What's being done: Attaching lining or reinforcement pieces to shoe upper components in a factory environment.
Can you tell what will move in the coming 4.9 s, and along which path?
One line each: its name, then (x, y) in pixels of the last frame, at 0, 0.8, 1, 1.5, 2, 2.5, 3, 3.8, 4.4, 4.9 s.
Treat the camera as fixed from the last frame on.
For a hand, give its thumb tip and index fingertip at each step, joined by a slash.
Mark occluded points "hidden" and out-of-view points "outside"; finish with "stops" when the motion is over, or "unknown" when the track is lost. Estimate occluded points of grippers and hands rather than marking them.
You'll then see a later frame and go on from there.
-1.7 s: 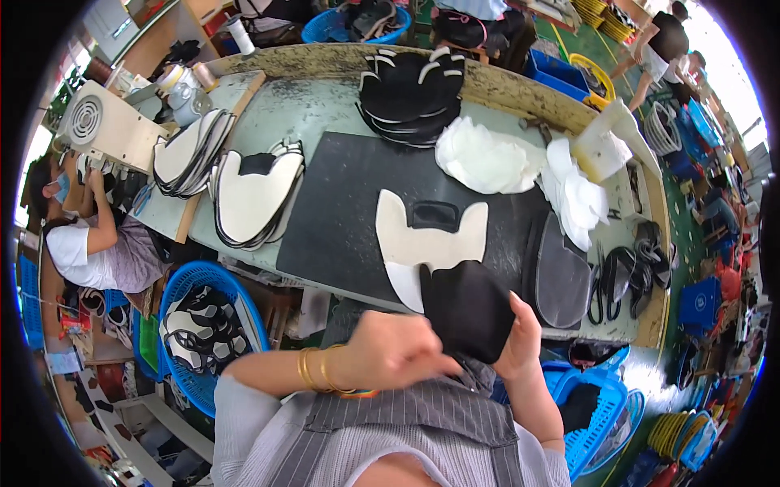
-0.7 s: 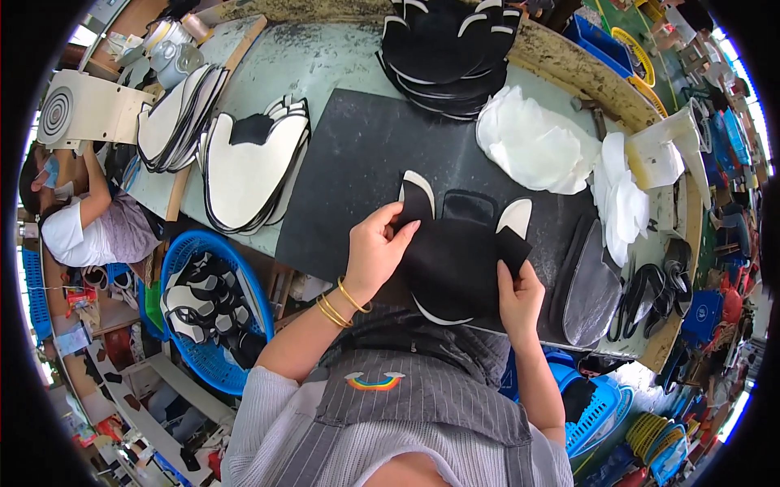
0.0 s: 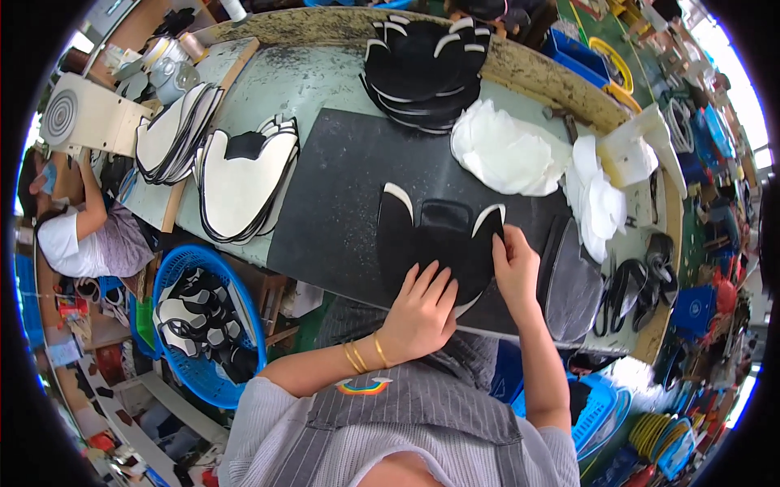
black fabric lining piece: (440, 258) (443, 269) (441, 272) (446, 255) (443, 273) (451, 274) (415, 257) (437, 262) hidden hidden
cream shoe upper with black tongue: (236, 189) (236, 189) (236, 189) (236, 189) (236, 189) (236, 189) (236, 189) (186, 115) (443, 261) (433, 243)
thin white toe reinforcement piece: hidden hidden hidden hidden hidden hidden hidden hidden (503, 155) (517, 162)
left hand: (450, 312)/(454, 281) (420, 322)/(427, 284) (397, 315)/(419, 283) (412, 302)/(427, 273) (398, 317)/(411, 311) (430, 273)/(426, 207) (405, 232)/(406, 200) (194, 141)/(187, 138) (487, 212)/(477, 200) (509, 140)/(504, 135)
right hand: (497, 237)/(499, 232) (478, 303)/(466, 284) (471, 324)/(456, 300) (474, 291)/(467, 274) (473, 323)/(463, 317) (418, 397)/(398, 367) (407, 272)/(419, 213) (391, 292)/(399, 241) (539, 149)/(540, 131) (543, 152)/(552, 141)

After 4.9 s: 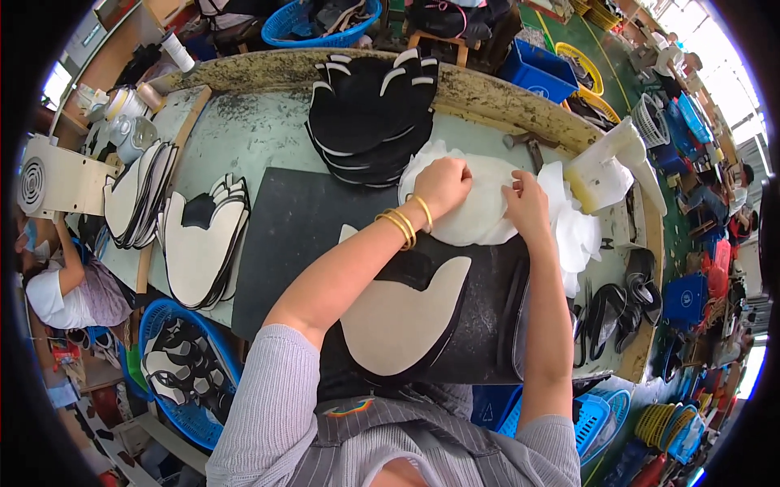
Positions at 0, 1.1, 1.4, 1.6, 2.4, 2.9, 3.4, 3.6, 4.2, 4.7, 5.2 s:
thin white toe reinforcement piece: (478, 201) (447, 269) (381, 319) (434, 344) (478, 320) (450, 336) (422, 351) (433, 343) (401, 402) (388, 339) (389, 334)
left hand: (465, 181)/(461, 176) (398, 292)/(401, 292) (379, 309)/(375, 295) (417, 361)/(423, 339) (422, 352)/(436, 337) (412, 357)/(427, 340) (426, 381)/(420, 381) (420, 394)/(407, 397) (397, 395)/(391, 366) (353, 328)/(349, 316) (389, 399)/(398, 353)
right hand: (504, 189)/(514, 175) (505, 165)/(515, 168) (378, 354)/(383, 305) (454, 343)/(459, 336) (438, 360)/(436, 346) (430, 363)/(426, 352) (473, 367)/(474, 361) (467, 358)/(471, 360) (414, 401)/(410, 392) (407, 345)/(414, 341) (419, 341)/(434, 339)

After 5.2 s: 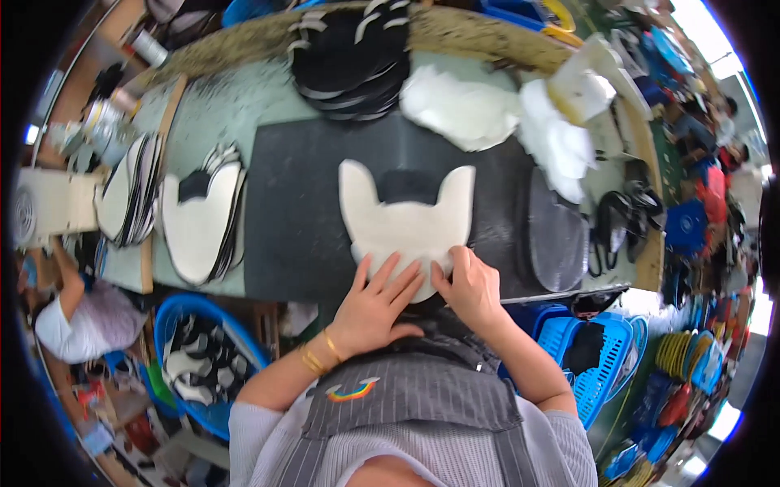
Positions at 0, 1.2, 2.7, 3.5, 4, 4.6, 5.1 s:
thin white toe reinforcement piece: (406, 265) (423, 266) (404, 270) stops
black fabric lining piece: (557, 237) (557, 237) (559, 232) (481, 218) (460, 237) (431, 285) (439, 308)
clear backing film: hidden hidden hidden hidden (465, 232) (497, 261) (521, 337)
left hand: (418, 331)/(420, 279) (382, 260)/(381, 258) (440, 321)/(427, 276) (432, 255)/(447, 245) (422, 271)/(431, 262) (472, 304)/(452, 307) (440, 249)/(436, 256)
right hand: (438, 264)/(452, 259) (448, 272)/(459, 225) (549, 258)/(551, 255) (457, 280)/(457, 249) (464, 273)/(468, 262) (507, 245)/(502, 247) (545, 339)/(550, 341)

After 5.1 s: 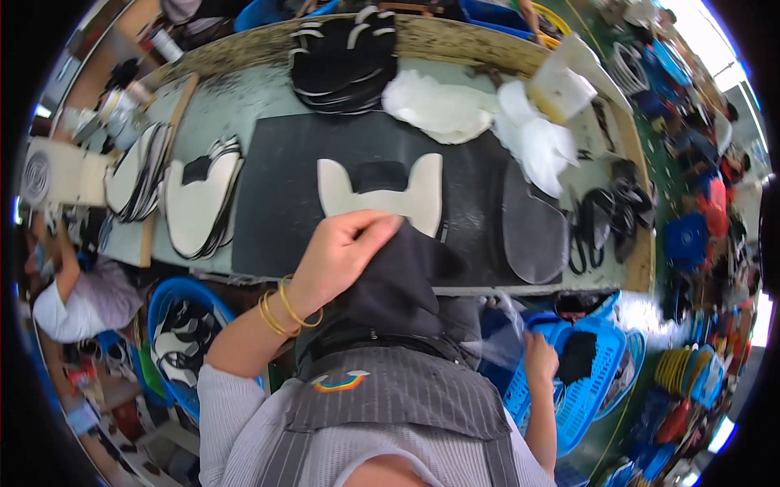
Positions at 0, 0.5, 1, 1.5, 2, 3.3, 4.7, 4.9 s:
cream shoe upper with black tongue: (383, 206) (383, 206) (383, 206) (383, 206) (383, 206) (383, 206) (376, 198) (360, 190)
black fabric lining piece: (396, 280) (406, 293) (382, 237) (383, 240) (387, 222) (385, 228) (402, 233) (391, 223)
left hand: (393, 220)/(394, 231) (365, 316)/(363, 337) (342, 212)/(345, 205) (342, 211)/(332, 198) (401, 261)/(388, 221) (354, 230)/(345, 188) (372, 242)/(342, 193) (296, 202)/(287, 184)
right hand: (527, 337)/(534, 340) (467, 259)/(417, 250) (421, 227)/(418, 215) (418, 225)/(418, 217) (413, 216)/(419, 210) (388, 309)/(354, 268) (430, 258)/(448, 242) (428, 227)/(449, 192)

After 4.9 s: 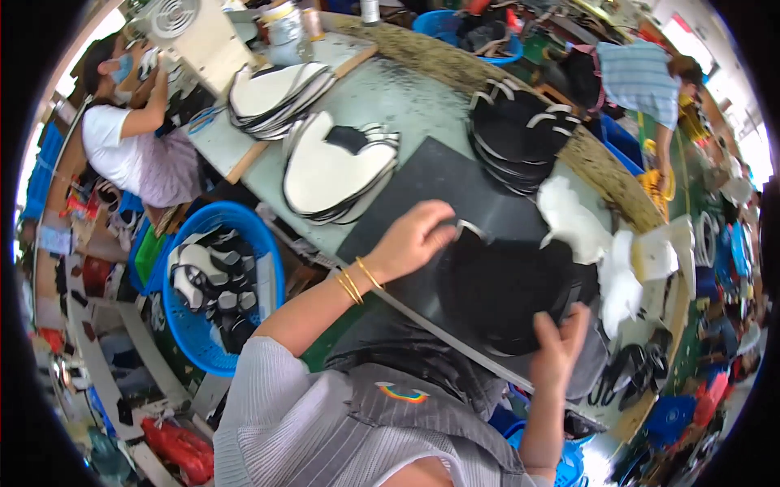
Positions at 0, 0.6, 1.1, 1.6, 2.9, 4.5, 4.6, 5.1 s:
black fabric lining piece: (506, 296) (523, 134) stops
stack of cream shoe uppers: (335, 174) (331, 169) (369, 193) (391, 199) stops
cream shoe upper with black tongue: (331, 170) (330, 167) (368, 189) (541, 168) (506, 297) stops
thin white toe reinforcement piece: hidden hidden hidden hidden (580, 244) (548, 315) (543, 311) (547, 349)
left hand: (453, 236)/(449, 214) (312, 211)/(305, 187) (357, 218)/(350, 218) (516, 281)/(544, 244) (568, 263)/(572, 249) (560, 307)/(567, 302) (555, 303)/(558, 293) (550, 318)/(553, 322)
right hand: (540, 318)/(566, 300) (411, 187)/(412, 185) (416, 184)/(426, 186) (496, 238)/(498, 228) (594, 226)/(594, 218) (552, 342)/(558, 325) (550, 330)/(550, 319) (566, 360)/(564, 353)

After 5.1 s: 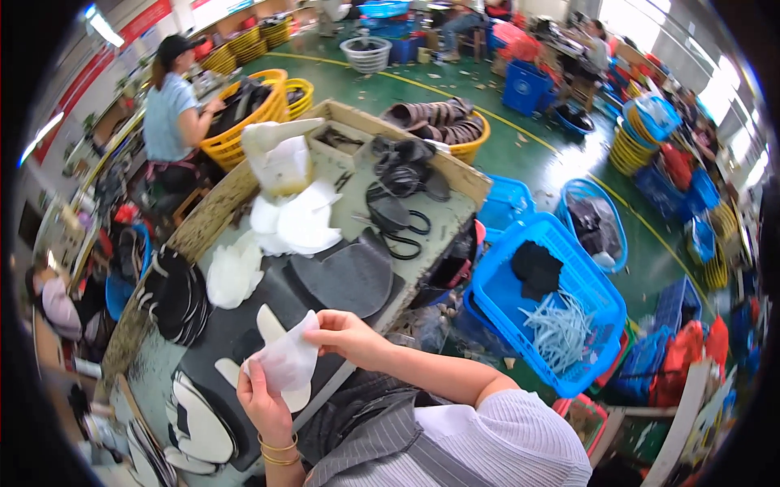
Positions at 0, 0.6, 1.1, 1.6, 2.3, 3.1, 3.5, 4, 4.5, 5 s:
thin white toe reinforcement piece: (288, 359) (283, 366) (279, 366) (255, 383) (273, 391) (274, 382) (297, 384) stops
white semicircular sheet: hidden hidden hidden hidden hidden hidden hidden (289, 244) (305, 212) (310, 182)
left hand: (250, 363)/(260, 354) (257, 376)/(255, 369) (259, 382)/(251, 371) (264, 388)/(240, 375) (272, 391)/(257, 382) (246, 399)/(253, 392) (272, 397)/(273, 397) (338, 416)/(306, 389) (305, 385)/(282, 366) (325, 246)/(309, 240)
right hand: (308, 334)/(305, 333) (294, 339)/(291, 334) (292, 338)/(291, 330) (270, 380)/(252, 370) (268, 371)/(264, 368) (287, 356)/(282, 349) (312, 367)/(310, 358) (310, 365)/(308, 348) (320, 234)/(318, 221) (337, 178)/(334, 174)

